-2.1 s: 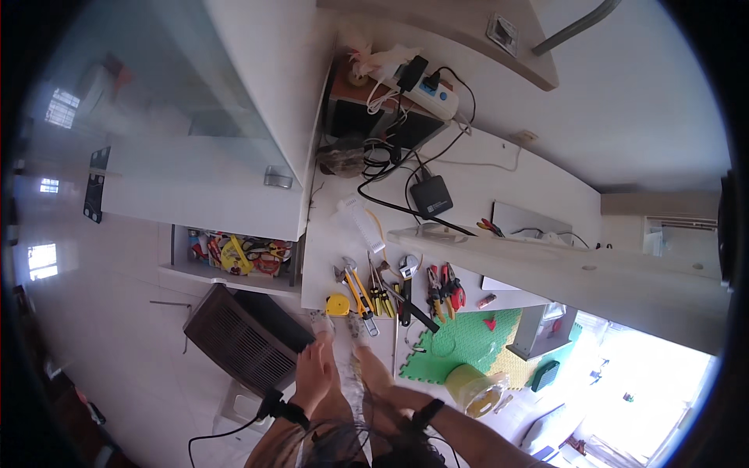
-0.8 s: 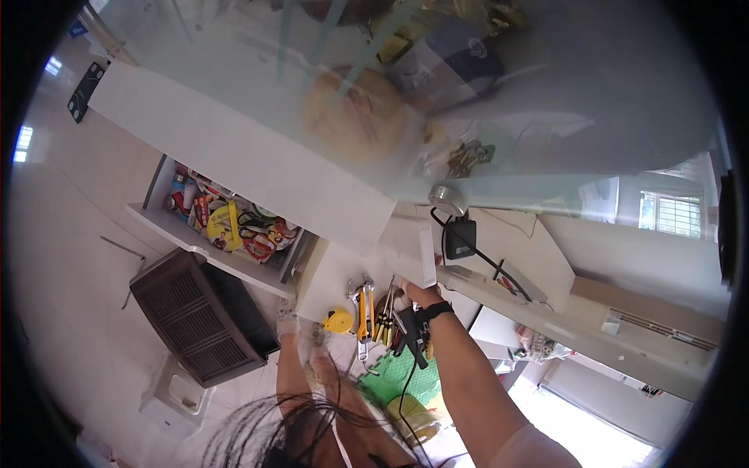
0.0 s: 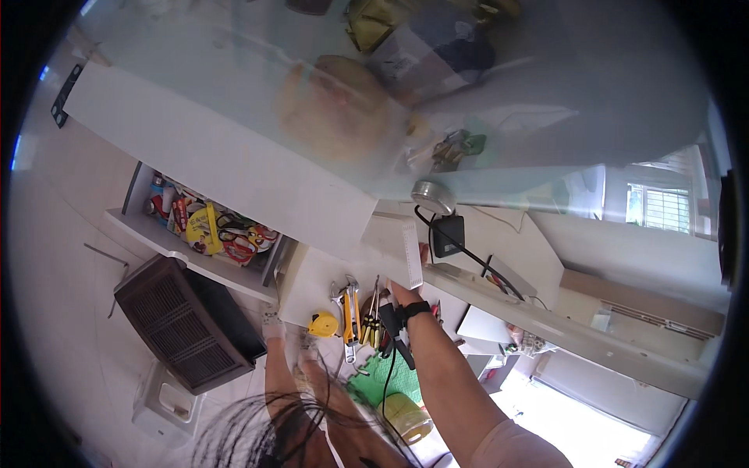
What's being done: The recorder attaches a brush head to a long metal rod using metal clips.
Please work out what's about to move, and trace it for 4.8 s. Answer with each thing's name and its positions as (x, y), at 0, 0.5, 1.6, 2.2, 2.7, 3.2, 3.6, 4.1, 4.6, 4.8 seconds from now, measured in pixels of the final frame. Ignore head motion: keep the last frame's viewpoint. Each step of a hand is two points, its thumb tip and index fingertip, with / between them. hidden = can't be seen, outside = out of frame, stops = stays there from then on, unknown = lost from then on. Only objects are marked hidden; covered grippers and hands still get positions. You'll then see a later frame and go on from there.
thin metal strip clip: hidden hidden hidden hidden (376, 291) (379, 317) (382, 339) hidden hidden hidden
left hand: (317, 431)/(297, 410) (319, 436)/(299, 414) (309, 426)/(301, 415) (316, 438)/(299, 420) (370, 317)/(363, 300) (376, 371)/(376, 370) (378, 353)/(382, 341) (356, 413)/(360, 408) (381, 417)/(388, 416) (369, 459)/(369, 455)
right hand: (389, 267)/(418, 249) (389, 271)/(398, 254) (393, 286)/(404, 273) (385, 286)/(386, 286) (374, 326)/(373, 316) (423, 300)/(401, 290) (379, 385)/(374, 375) (405, 350)/(390, 340) (394, 381)/(380, 373) (429, 362)/(406, 354)

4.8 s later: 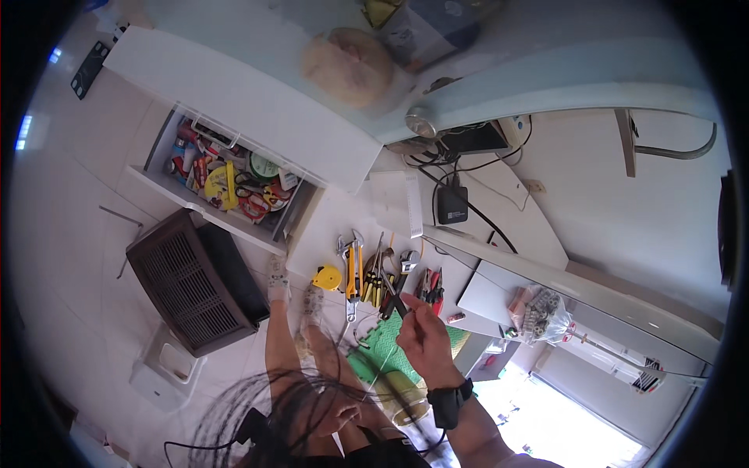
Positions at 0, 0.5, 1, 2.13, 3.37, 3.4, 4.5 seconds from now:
thin metal strip clip: hidden hidden (370, 448) hidden (690, 377) (690, 377) hidden
left hand: (360, 414)/(361, 412) (367, 379)/(383, 378) outside (354, 450)/(370, 421) (428, 306)/(421, 298) (420, 309)/(413, 304) (470, 318)/(469, 317)
right hand: (426, 310)/(405, 300) (353, 422)/(341, 421) (351, 424)/(333, 408) unknown

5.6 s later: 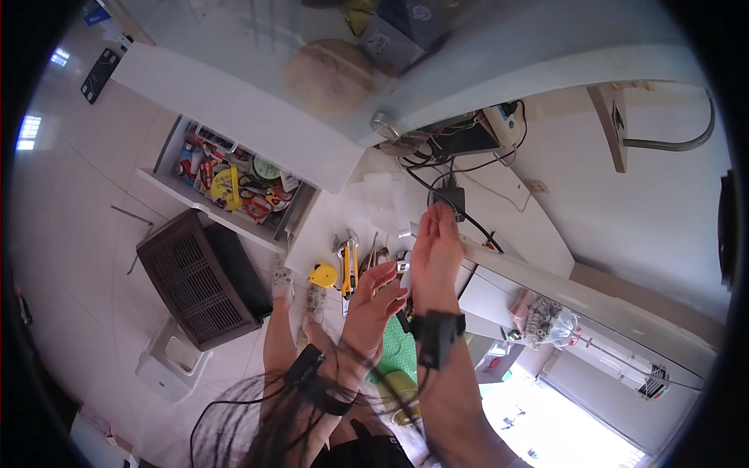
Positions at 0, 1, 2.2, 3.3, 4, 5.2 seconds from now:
long metal rod: (350, 335) (350, 335) (350, 335) (350, 335) (326, 316) (343, 391)
left hand: (397, 284)/(393, 266) (305, 372)/(307, 363) (261, 467)/(260, 463) (232, 455)/(225, 440) (251, 451)/(255, 438) (246, 446)/(249, 434)
right hand: (447, 215)/(442, 205) (381, 305)/(395, 272) (437, 397)/(431, 392) (325, 441)/(323, 435) (312, 397)/(323, 392) (295, 441)/(299, 438)

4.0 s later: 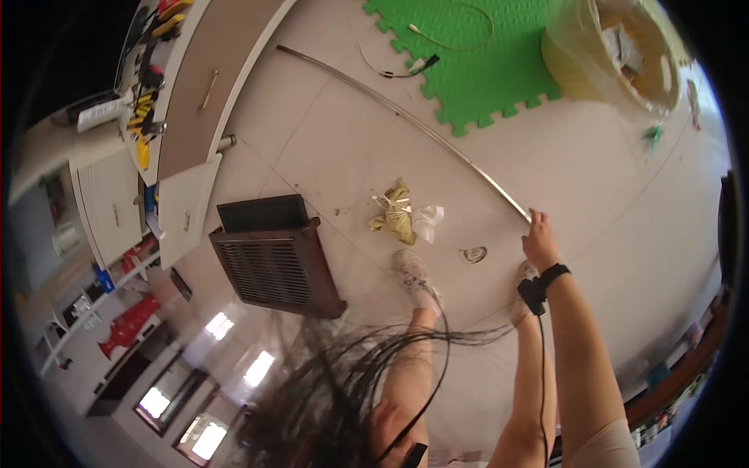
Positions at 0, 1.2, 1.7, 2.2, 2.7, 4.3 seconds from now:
long metal rod: (424, 126) (571, 177) (567, 187) (567, 187) hidden hidden
left hand: (409, 434)/(399, 407) (415, 426)/(402, 403) outside outside (483, 464)/(486, 459) outside
right hand: (527, 237)/(533, 210) (585, 329)/(590, 318) (631, 415)/(628, 410) (655, 409)/(657, 395) (434, 463)/(444, 443) (193, 391)/(195, 390)

